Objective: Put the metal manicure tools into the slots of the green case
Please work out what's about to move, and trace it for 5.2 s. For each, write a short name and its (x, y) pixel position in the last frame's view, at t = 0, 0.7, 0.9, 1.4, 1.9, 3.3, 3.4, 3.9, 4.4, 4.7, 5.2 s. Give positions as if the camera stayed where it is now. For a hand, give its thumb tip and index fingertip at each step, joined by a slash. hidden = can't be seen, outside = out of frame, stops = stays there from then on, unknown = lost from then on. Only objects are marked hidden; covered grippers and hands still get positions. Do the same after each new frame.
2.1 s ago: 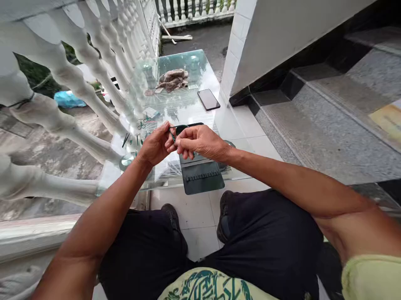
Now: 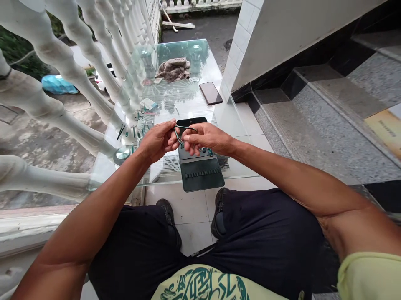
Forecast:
green-handled cuticle nippers: (179, 133) (181, 121) (180, 119) (177, 117) (178, 117) (181, 126) (185, 125) (189, 128) stops
left hand: (182, 116)/(177, 133) (186, 127)/(188, 120) (193, 131)/(196, 125) (192, 134)/(196, 127) (186, 125)/(186, 126) (180, 121)/(176, 121) (182, 123)/(178, 124) (189, 128)/(185, 131) (182, 133)/(183, 133) (187, 144)/(186, 137) (193, 159)/(189, 134)
right hand: (177, 142)/(185, 142) (185, 124)/(190, 136) (185, 124)/(189, 138) (184, 125)/(189, 137) (185, 124)/(190, 136) (185, 118)/(186, 127) (185, 114)/(188, 121) (188, 115)/(195, 120) (190, 117)/(192, 123) (191, 121)/(194, 124) (189, 129)/(192, 130)

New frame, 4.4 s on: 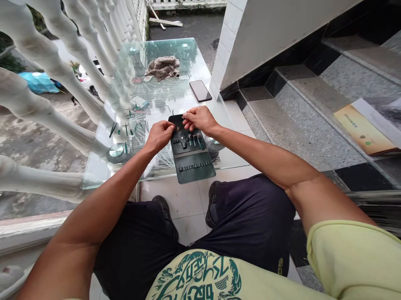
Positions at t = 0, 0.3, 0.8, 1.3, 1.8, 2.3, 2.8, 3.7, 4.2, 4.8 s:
green-handled cuticle nippers: (180, 124) (180, 124) (181, 127) (180, 127) (183, 130) (183, 133) stops
left hand: (174, 129)/(175, 130) (179, 141)/(178, 133) (186, 154)/(181, 131) (185, 154)/(180, 129) (181, 136)/(181, 139) (184, 141)/(182, 143) (184, 149)/(181, 148) (185, 145)/(179, 144) (183, 136)/(179, 135) (175, 136)/(175, 138)
right hand: (181, 115)/(183, 119) (183, 119)/(185, 121) (180, 126)/(184, 127) (182, 123)/(183, 126) (184, 123)/(183, 126) (183, 123)/(182, 128) (184, 119)/(182, 125) (185, 128)/(184, 134) (182, 134)/(183, 132) (186, 130)/(183, 133)

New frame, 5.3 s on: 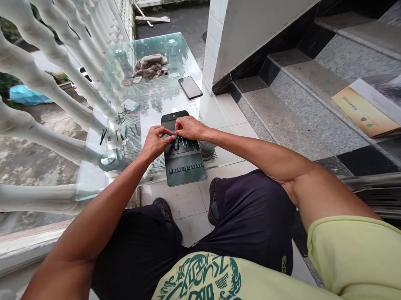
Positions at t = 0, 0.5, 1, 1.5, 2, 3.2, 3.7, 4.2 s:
green-handled cuticle nippers: (174, 136) (174, 136) (174, 137) (175, 139) (175, 139) (173, 145) stops
left hand: (174, 138)/(172, 137) (176, 138)/(170, 138) (175, 139)/(170, 136) (183, 140)/(169, 140) (181, 139)/(168, 139) (167, 136)/(165, 137) (168, 158)/(166, 157) (120, 137)/(118, 143)
right hand: (177, 132)/(175, 134) (178, 132)/(176, 133) (178, 132)/(176, 134) (178, 132)/(176, 134) (177, 133)/(176, 134) (187, 127)/(190, 132) (161, 114)/(162, 107) (151, 109)/(152, 103)

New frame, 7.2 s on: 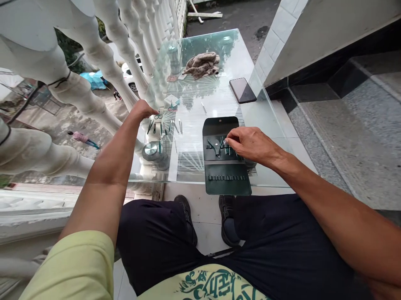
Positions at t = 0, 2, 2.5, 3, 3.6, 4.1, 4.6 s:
small green manicure scissors: (158, 116) hidden (153, 114) (163, 105) (213, 170) (216, 156) (213, 149)
right hand: (228, 140)/(228, 147) (231, 149)/(231, 152) (227, 143)/(229, 150) (231, 138)/(232, 145) (238, 136)/(237, 143) (237, 138)/(236, 144) (233, 141)/(235, 148)

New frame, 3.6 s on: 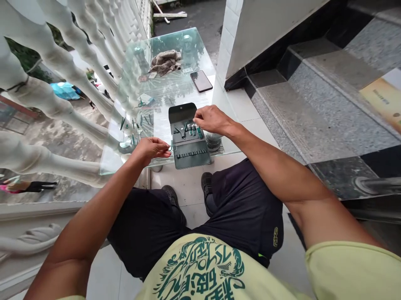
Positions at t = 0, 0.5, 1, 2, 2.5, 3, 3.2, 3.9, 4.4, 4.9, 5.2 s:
small green manicure scissors: (170, 147) (175, 138) (175, 134) stops
small green manicure scissors: (142, 103) (142, 103) (142, 103) hidden hidden hidden (143, 106) (159, 126) (161, 129) (173, 140) (176, 141)
left hand: (172, 149)/(166, 147) (176, 142)/(169, 141) (173, 140)/(170, 139) unknown
right hand: (196, 120)/(197, 126) (195, 123)/(196, 128) (193, 126)/(195, 131) (193, 127)/(197, 133) (192, 129)/(196, 134) (195, 130)/(199, 132) (196, 130)/(200, 132) (194, 130)/(197, 134) (193, 132)/(194, 135) (193, 126)/(193, 131) (193, 126)/(192, 131)

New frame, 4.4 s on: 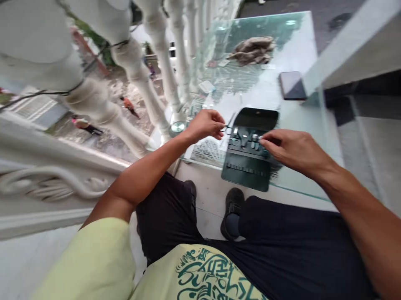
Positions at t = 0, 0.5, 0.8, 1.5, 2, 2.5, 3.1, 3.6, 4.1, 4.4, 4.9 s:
small green manicure scissors: (228, 126) (236, 142) (239, 146) (239, 138) (237, 136) (237, 135) stops
dark green manicure case: (251, 149) (251, 149) (251, 149) (247, 145) stops
left hand: (227, 129)/(222, 125) (232, 145)/(227, 139) (233, 149)/(227, 141) (230, 141)/(228, 137) (226, 144)/(226, 137) (226, 143)/(229, 136) (229, 142)/(228, 139) (226, 141)/(229, 138) (228, 142)/(228, 136) (227, 141)/(229, 137) (231, 140)/(228, 135)
right hand: (260, 141)/(257, 145) (261, 134)/(258, 139) (260, 134)/(257, 140) (249, 138)/(244, 137) (243, 142)/(236, 140) (244, 141)/(236, 140) (246, 138)/(236, 142) (245, 137)/(237, 142) (245, 137)/(237, 142) (263, 127)/(254, 127) (281, 124)/(272, 128)

